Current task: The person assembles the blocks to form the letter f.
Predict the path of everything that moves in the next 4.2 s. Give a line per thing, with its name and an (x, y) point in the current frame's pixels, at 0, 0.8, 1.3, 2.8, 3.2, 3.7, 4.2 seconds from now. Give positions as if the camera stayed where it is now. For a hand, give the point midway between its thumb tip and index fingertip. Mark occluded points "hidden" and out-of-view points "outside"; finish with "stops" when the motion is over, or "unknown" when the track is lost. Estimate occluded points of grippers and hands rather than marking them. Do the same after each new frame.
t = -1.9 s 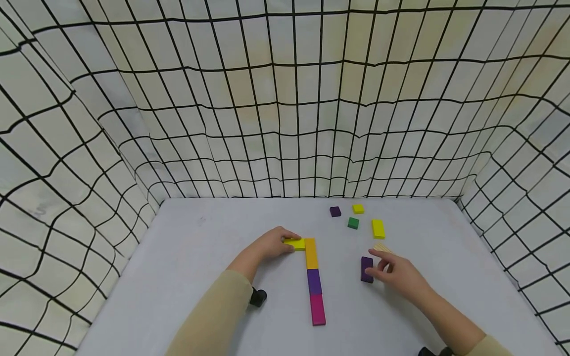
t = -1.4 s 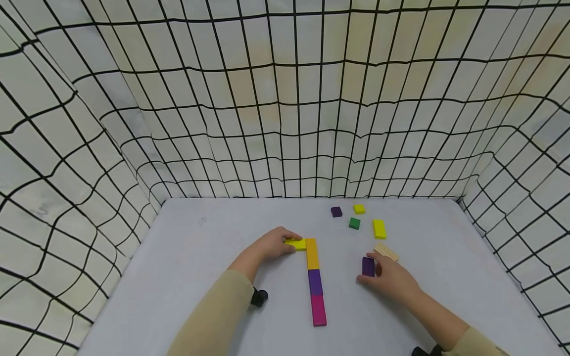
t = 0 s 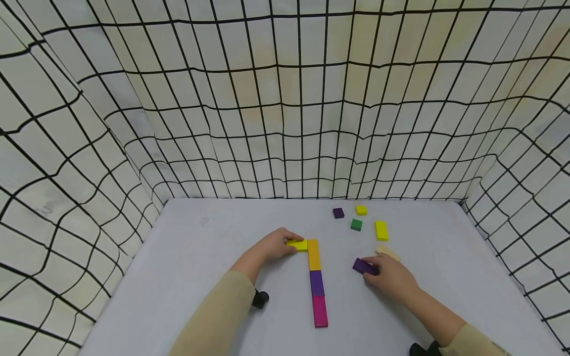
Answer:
dark purple rectangular block: (364, 267) (347, 246) (334, 244) (329, 244) stops
right hand: (351, 268) (334, 247) (321, 243) (314, 242) (317, 243) stops

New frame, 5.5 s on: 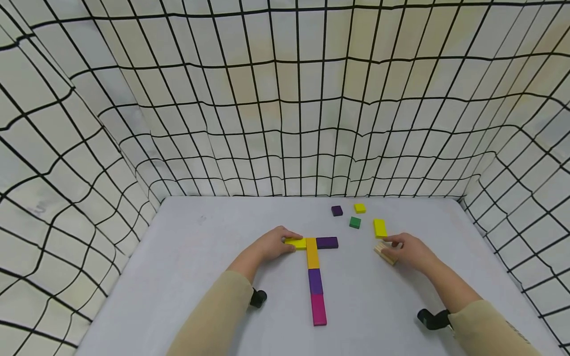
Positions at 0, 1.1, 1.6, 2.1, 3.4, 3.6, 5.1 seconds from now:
natural wood block: (385, 254) (383, 253) (385, 255) (387, 259) (328, 221) (323, 220) (314, 226)
right hand: (370, 246) (366, 248) (369, 249) (370, 249) (318, 213) (313, 212) (303, 220)

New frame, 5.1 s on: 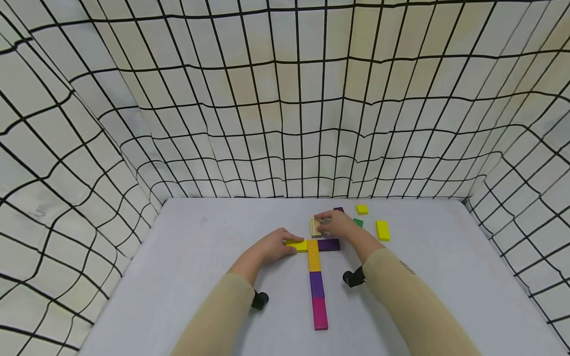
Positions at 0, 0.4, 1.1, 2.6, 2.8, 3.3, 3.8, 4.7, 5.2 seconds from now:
right hand: (304, 222) (305, 223) (301, 225) (301, 226) (301, 225) (313, 222) (354, 220) (367, 225) (367, 226)

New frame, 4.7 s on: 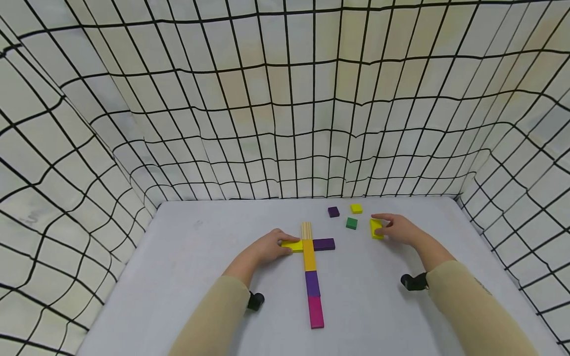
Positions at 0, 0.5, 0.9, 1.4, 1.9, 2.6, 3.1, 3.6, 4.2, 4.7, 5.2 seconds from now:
yellow rectangular block: (376, 229) (376, 230) (380, 231) (381, 233) (380, 231) (379, 227) (364, 221) (335, 213) (314, 211) (311, 213) (311, 214)
right hand: (360, 224) (361, 225) (363, 227) (364, 227) (364, 226) (369, 218) (354, 211) (326, 204) (305, 203) (303, 207) (301, 214)

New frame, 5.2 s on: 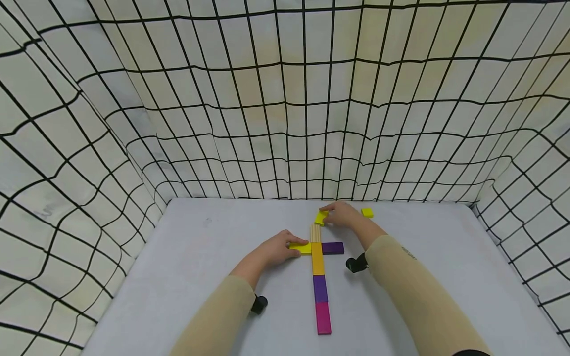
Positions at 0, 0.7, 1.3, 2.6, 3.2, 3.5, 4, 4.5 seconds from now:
right hand: (310, 215) (310, 217) (309, 217) (307, 216) (314, 212) (327, 208) (334, 211) (333, 214)

